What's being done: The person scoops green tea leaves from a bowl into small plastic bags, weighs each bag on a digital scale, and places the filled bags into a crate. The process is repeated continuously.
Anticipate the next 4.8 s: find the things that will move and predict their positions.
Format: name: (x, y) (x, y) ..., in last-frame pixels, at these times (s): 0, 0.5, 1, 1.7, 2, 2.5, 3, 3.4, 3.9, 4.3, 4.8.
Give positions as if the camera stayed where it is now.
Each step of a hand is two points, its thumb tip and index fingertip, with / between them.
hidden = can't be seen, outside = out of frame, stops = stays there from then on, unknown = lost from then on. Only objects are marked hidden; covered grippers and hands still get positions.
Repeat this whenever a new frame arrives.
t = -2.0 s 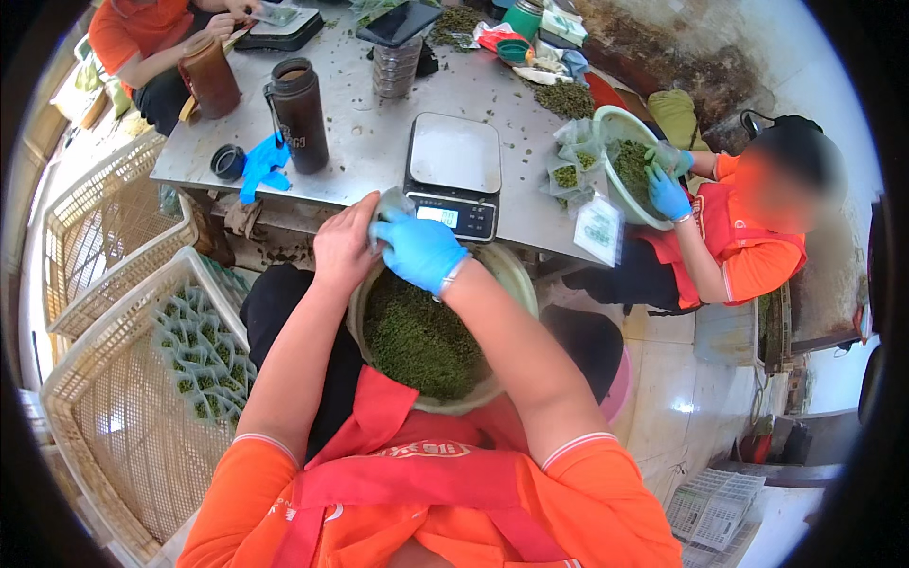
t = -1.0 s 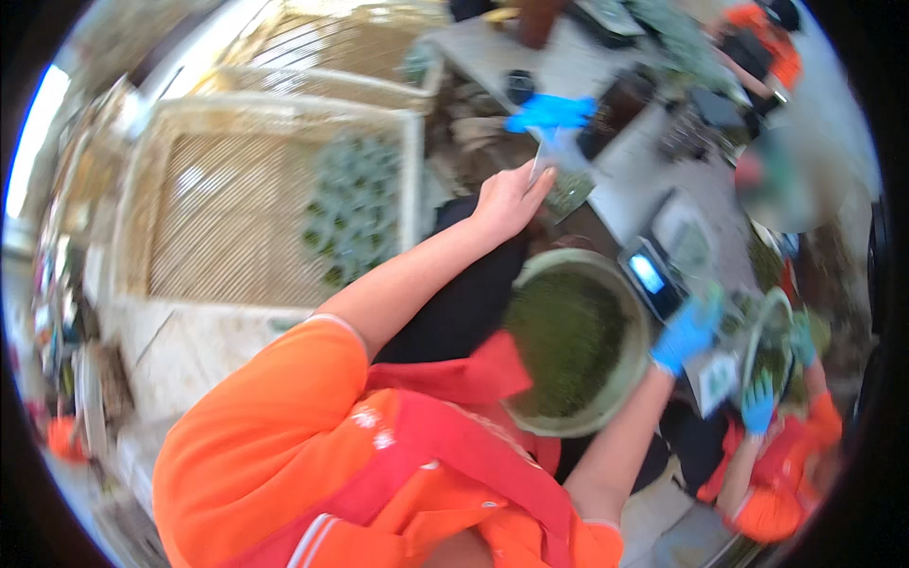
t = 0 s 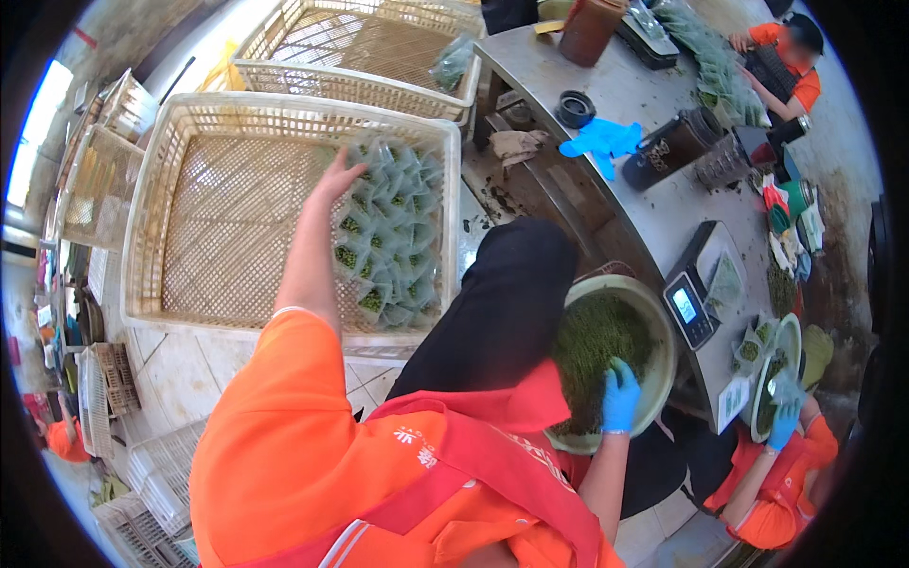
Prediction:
small clear plastic bag of tea leaves: (724, 283) (724, 283) (724, 283) (724, 283) (724, 283) (724, 283) (724, 283) (731, 274) (670, 261) (671, 269) (659, 248)
left hand: (365, 165)/(344, 148) (602, 289)/(613, 279) (612, 341)/(615, 333) (618, 346)/(620, 338) (614, 338)/(613, 326) (686, 317)/(686, 299) (647, 268)/(645, 265) (648, 266)/(648, 252) (636, 269)/(649, 240) (642, 276)/(666, 247) (658, 268)/(642, 224)
right hand: (609, 371)/(615, 358) (593, 362)/(599, 359) (702, 298)/(709, 295) (622, 347)/(624, 344) (627, 362)/(627, 360) (610, 376)/(611, 373) (673, 347)/(682, 333) (709, 284)/(712, 277) (657, 272)/(657, 258) (643, 288)/(643, 268) (757, 344)/(761, 339)

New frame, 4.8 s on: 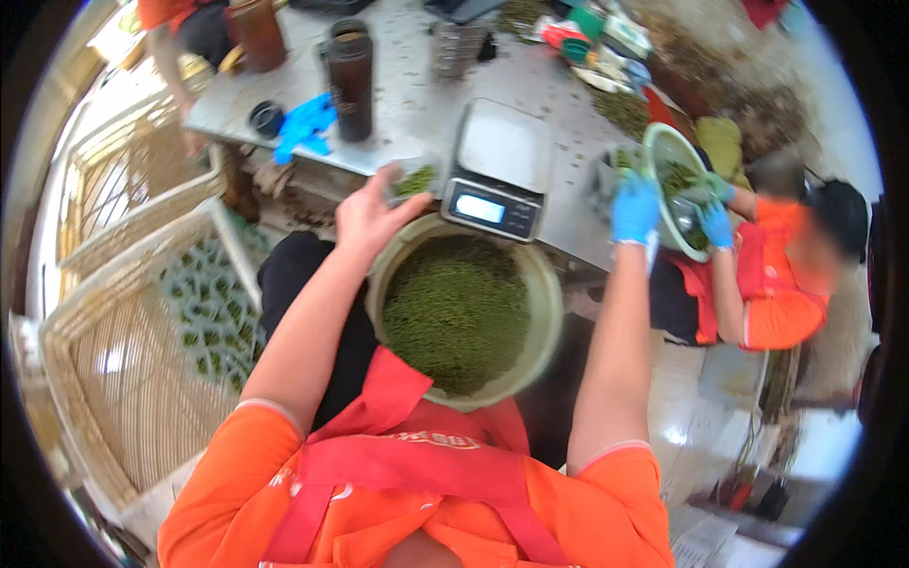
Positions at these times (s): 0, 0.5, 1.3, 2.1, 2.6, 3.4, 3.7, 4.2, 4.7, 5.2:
small clear plastic bag of tea leaves: (413, 180) (220, 209) (236, 384) hidden hidden hidden hidden hidden hidden hidden
small clear plastic bag of tea leaves: (619, 170) (498, 160) stops
left hand: (428, 199)/(392, 168) (221, 233)/(220, 216) (242, 381)/(217, 370) (424, 267)/(424, 256) (450, 300)/(456, 263) (439, 295)/(436, 292) (447, 295)/(443, 304) (450, 322)/(448, 310) (447, 314)/(448, 300) (444, 292)/(446, 281)
right hand: (625, 182)/(627, 174) (538, 209)/(544, 181) (445, 338)/(448, 315) (486, 217)/(487, 179) (460, 296)/(465, 286) (521, 217)/(514, 202) (455, 303)/(455, 277) (473, 286)/(475, 273) (484, 206)/(496, 178) (481, 267)/(484, 268)

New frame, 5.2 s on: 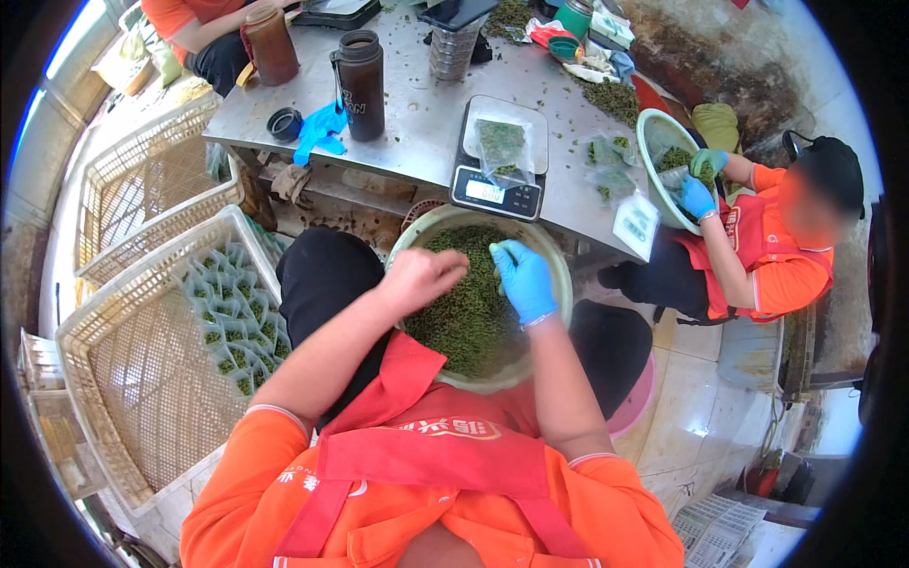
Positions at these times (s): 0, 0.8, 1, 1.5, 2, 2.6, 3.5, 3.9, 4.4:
small clear plastic bag of tea leaves: (501, 149) (501, 149) (501, 139) (441, 181) (437, 183) (429, 181) (176, 336) (207, 313) hidden
small clear plastic bag of tea leaves: hidden hidden hidden hidden (601, 146) (604, 141) (516, 154) stops
left hand: (459, 273)/(460, 263) (432, 209)/(430, 199) (436, 207)/(432, 198) (434, 209)/(426, 176) (427, 210)/(424, 175) (443, 201)/(411, 170) (168, 333)/(175, 334) (217, 306)/(193, 306) (292, 302)/(307, 299)
right hand: (492, 248)/(496, 252) (498, 207)/(504, 183) (494, 177)/(497, 160) (440, 210)/(436, 201) (437, 213)/(427, 198) (606, 152)/(614, 136) (498, 275)/(492, 260) (496, 295)/(495, 277) (476, 307)/(483, 303)

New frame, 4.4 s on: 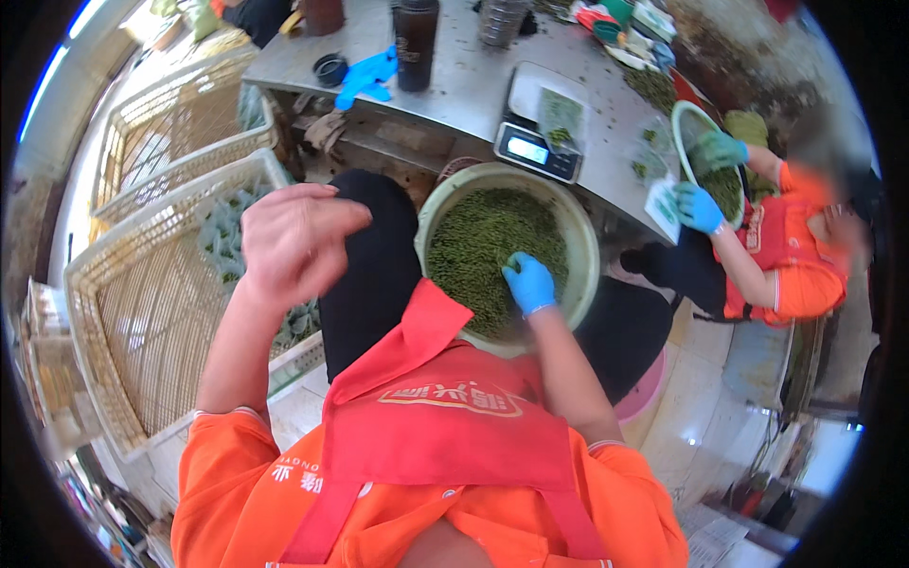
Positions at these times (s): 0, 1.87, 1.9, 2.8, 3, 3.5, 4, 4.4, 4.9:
left hand: (335, 221)/(355, 216) (488, 261)/(487, 254) (489, 262)/(488, 255) (485, 247)/(483, 245) (481, 255)/(480, 249) (476, 235)/(477, 232) (480, 249)/(478, 245) (476, 265)/(473, 257) (479, 243)/(475, 241)
right hand: (503, 269)/(510, 266) (500, 256)/(497, 245) (501, 257)/(498, 246) (495, 253)/(490, 242) (490, 260)/(489, 257) (565, 168)/(558, 155) (490, 251)/(487, 246) (488, 268)/(484, 268) (529, 240)/(520, 227)

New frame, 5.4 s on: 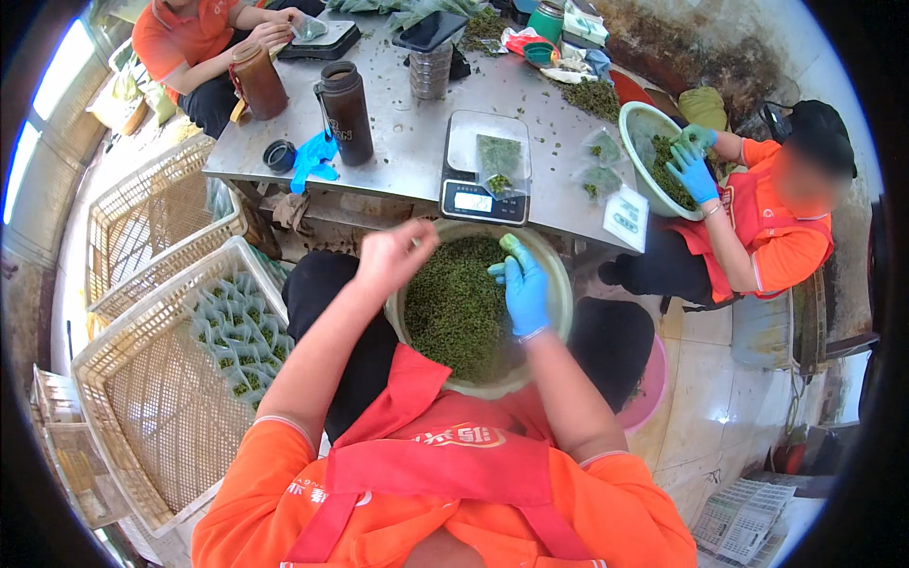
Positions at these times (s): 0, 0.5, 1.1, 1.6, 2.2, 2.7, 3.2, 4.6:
small clear plastic bag of tea leaves: (498, 163) (499, 152) (433, 191) (415, 194) (370, 204) (221, 415) (262, 398) hidden
small clear plastic bag of tea leaves: (596, 182) (596, 182) (596, 182) (596, 182) (526, 133) (490, 156) stops
left hand: (434, 240)/(430, 231) (415, 218)/(409, 207) (419, 217)/(417, 182) (416, 204)/(395, 184) (358, 206)/(359, 195) (218, 414)/(219, 418) (273, 395)/(248, 385) (452, 295)/(454, 302)
right hand: (507, 260)/(506, 239) (494, 178)/(496, 164) (429, 221)/(420, 210) (506, 207)/(499, 184) (546, 143)/(537, 124) (512, 247)/(503, 235) (457, 347)/(455, 332) (477, 301)/(474, 296)

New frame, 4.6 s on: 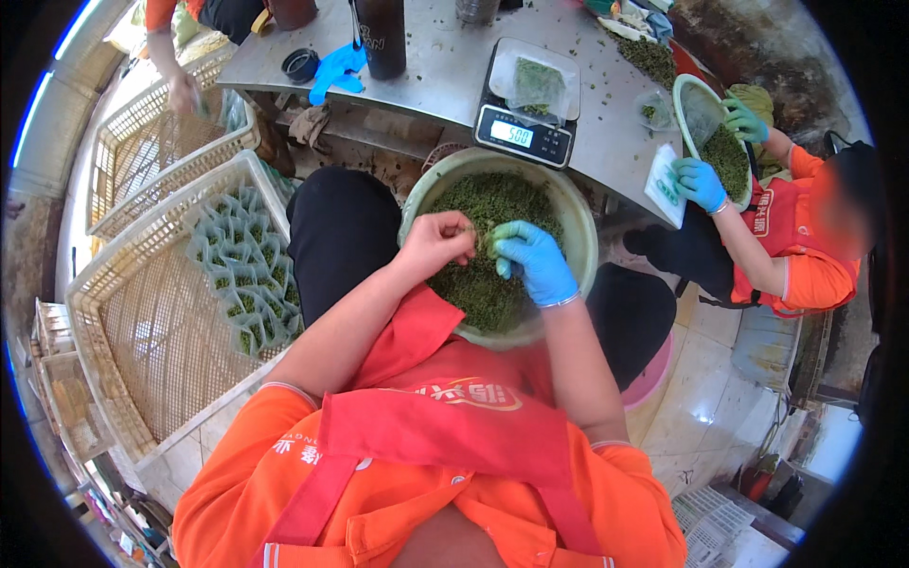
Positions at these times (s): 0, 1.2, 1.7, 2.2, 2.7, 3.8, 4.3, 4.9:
small clear plastic bag of tea leaves: (538, 88) (538, 88) (538, 88) (538, 88) (538, 75) (455, 122) (440, 116) (418, 121)
small clear plastic bag of tea leaves: (653, 111) (653, 111) (653, 111) (653, 111) (653, 111) (653, 111) (657, 106) (569, 87)
left hand: (474, 232)/(475, 239) (465, 216)/(471, 228) (473, 229)/(462, 255) (456, 169)/(458, 167) (444, 136)/(431, 116) (436, 143)/(442, 108) (443, 130)/(423, 107) (399, 119)/(401, 112)
right hand: (499, 242)/(497, 236) (505, 204)/(509, 174) (468, 245)/(463, 236) (516, 204)/(521, 179) (525, 93)/(528, 83) (447, 155)/(435, 139) (643, 103)/(658, 100) (568, 115)/(565, 96)

